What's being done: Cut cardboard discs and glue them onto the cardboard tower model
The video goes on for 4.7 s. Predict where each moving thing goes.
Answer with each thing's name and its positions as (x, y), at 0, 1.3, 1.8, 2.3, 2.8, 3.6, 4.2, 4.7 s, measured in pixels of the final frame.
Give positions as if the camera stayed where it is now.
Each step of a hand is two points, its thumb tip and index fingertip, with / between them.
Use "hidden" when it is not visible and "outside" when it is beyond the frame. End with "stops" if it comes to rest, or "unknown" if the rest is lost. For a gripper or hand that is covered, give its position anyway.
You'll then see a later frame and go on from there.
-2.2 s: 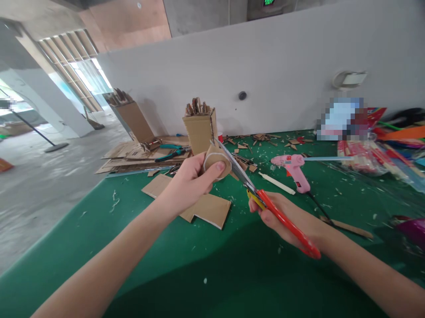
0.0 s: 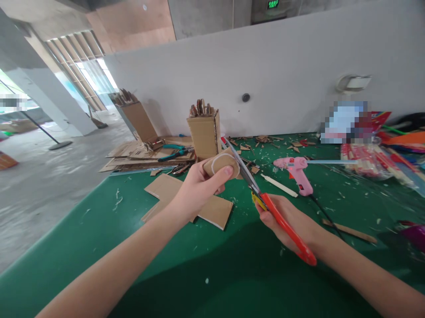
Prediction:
cardboard disc: (224, 166) (223, 167) (224, 165) (228, 168) (220, 158) (223, 161) (222, 165) (221, 165)
left hand: (235, 168)/(227, 178) (231, 165)/(221, 180) (230, 161)/(220, 177) (232, 164)/(225, 180) (228, 163)/(225, 166) (228, 165)/(226, 171) (230, 163)/(223, 176) (230, 165)/(221, 176)
right hand: (255, 214)/(269, 221) (255, 214)/(263, 219) (261, 215)/(257, 216) (251, 211)/(269, 220) (257, 211)/(250, 208) (254, 208)/(270, 215) (252, 214)/(264, 214) (254, 211)/(270, 216)

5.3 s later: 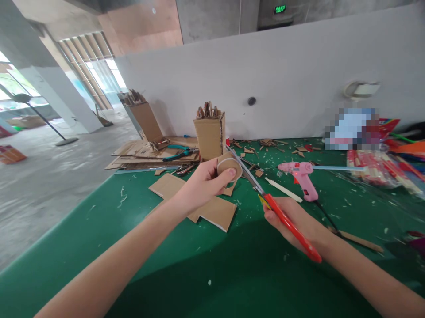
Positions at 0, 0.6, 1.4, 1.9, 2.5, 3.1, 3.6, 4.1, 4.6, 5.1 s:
left hand: (239, 169)/(230, 178) (237, 168)/(227, 181) (240, 170)/(232, 181) (238, 170)/(229, 181) (239, 171)/(229, 185) (240, 171)/(231, 185) (236, 170)/(226, 183) (231, 169)/(221, 183) (237, 161)/(228, 178) (236, 163)/(222, 179)
right hand: (259, 213)/(276, 221) (266, 220)/(261, 221) (264, 219)/(272, 221) (258, 213)/(273, 219) (264, 221)/(263, 220) (260, 215)/(272, 222) (267, 219)/(265, 221) (254, 217)/(268, 218) unknown

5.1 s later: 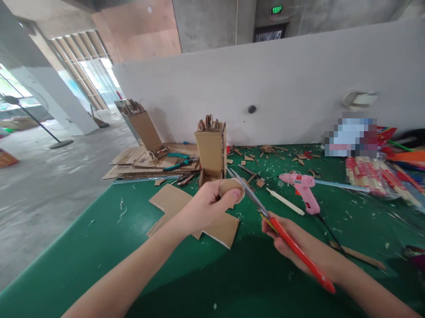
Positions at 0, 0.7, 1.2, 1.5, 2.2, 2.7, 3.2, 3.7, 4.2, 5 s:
cardboard disc: (232, 190) (231, 192) (232, 197) (228, 198) (231, 200) (220, 174) (236, 199) (230, 223) (228, 226) (234, 236)
scissors with red and yellow handles: (268, 216) (267, 217) (268, 221) (266, 223) (266, 214) (276, 201) (281, 198) (284, 197) (271, 201) (270, 200)
cross-shaped cardboard sheet: (179, 206) (179, 206) (179, 206) (179, 206) (179, 206) (179, 206) (179, 206) (179, 206) (185, 215) (189, 221)
left hand: (241, 189)/(228, 206) (241, 192)/(223, 207) (244, 199)/(226, 213) (240, 202)/(222, 214) (240, 205)/(221, 213) (230, 181)/(227, 183) (237, 207)/(237, 194) (222, 221)/(230, 211) (226, 233)/(233, 230) (234, 247)/(242, 243)
right hand: (271, 242)/(266, 239) (262, 239)/(272, 240) (261, 239)/(272, 241) (264, 247)/(266, 243) (262, 233)/(271, 242) (272, 217)/(264, 227) (275, 206)/(265, 224) (266, 209)/(277, 225) (268, 211)/(283, 223) (245, 208)/(252, 213)

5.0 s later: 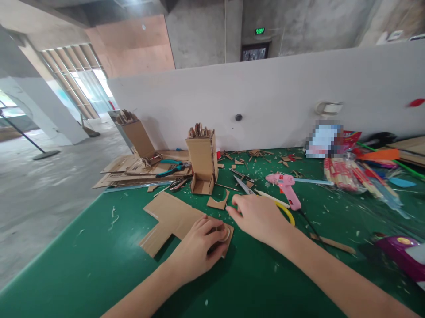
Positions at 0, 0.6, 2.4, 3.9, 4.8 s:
cross-shaped cardboard sheet: (181, 221) (173, 227) (185, 230) stops
white pen: (273, 199) (273, 199) hidden (227, 214) (216, 209)
left hand: (224, 243)/(231, 240) (222, 251)/(229, 250) (235, 259)/(233, 239) (225, 262)/(237, 240) (227, 263)/(237, 238)
right hand: (233, 206)/(240, 211) (171, 203)/(167, 205) (249, 189)/(248, 182) (213, 218)/(220, 223) (213, 218)/(220, 221)

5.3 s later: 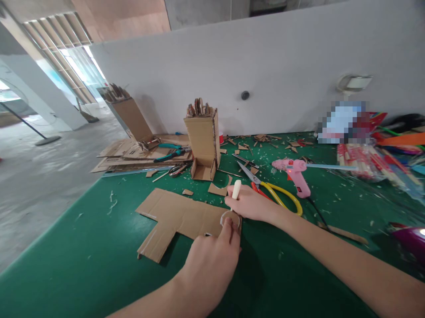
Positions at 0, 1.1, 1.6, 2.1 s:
white pen: (236, 192) (260, 236) (259, 245) (263, 254)
left hand: (228, 247)/(237, 223) (215, 235)/(227, 238) (215, 234)/(222, 241) (212, 225)/(230, 234)
right hand: (229, 199)/(237, 201) (242, 224)/(251, 233) (240, 229)/(249, 238) (245, 248)/(246, 249)

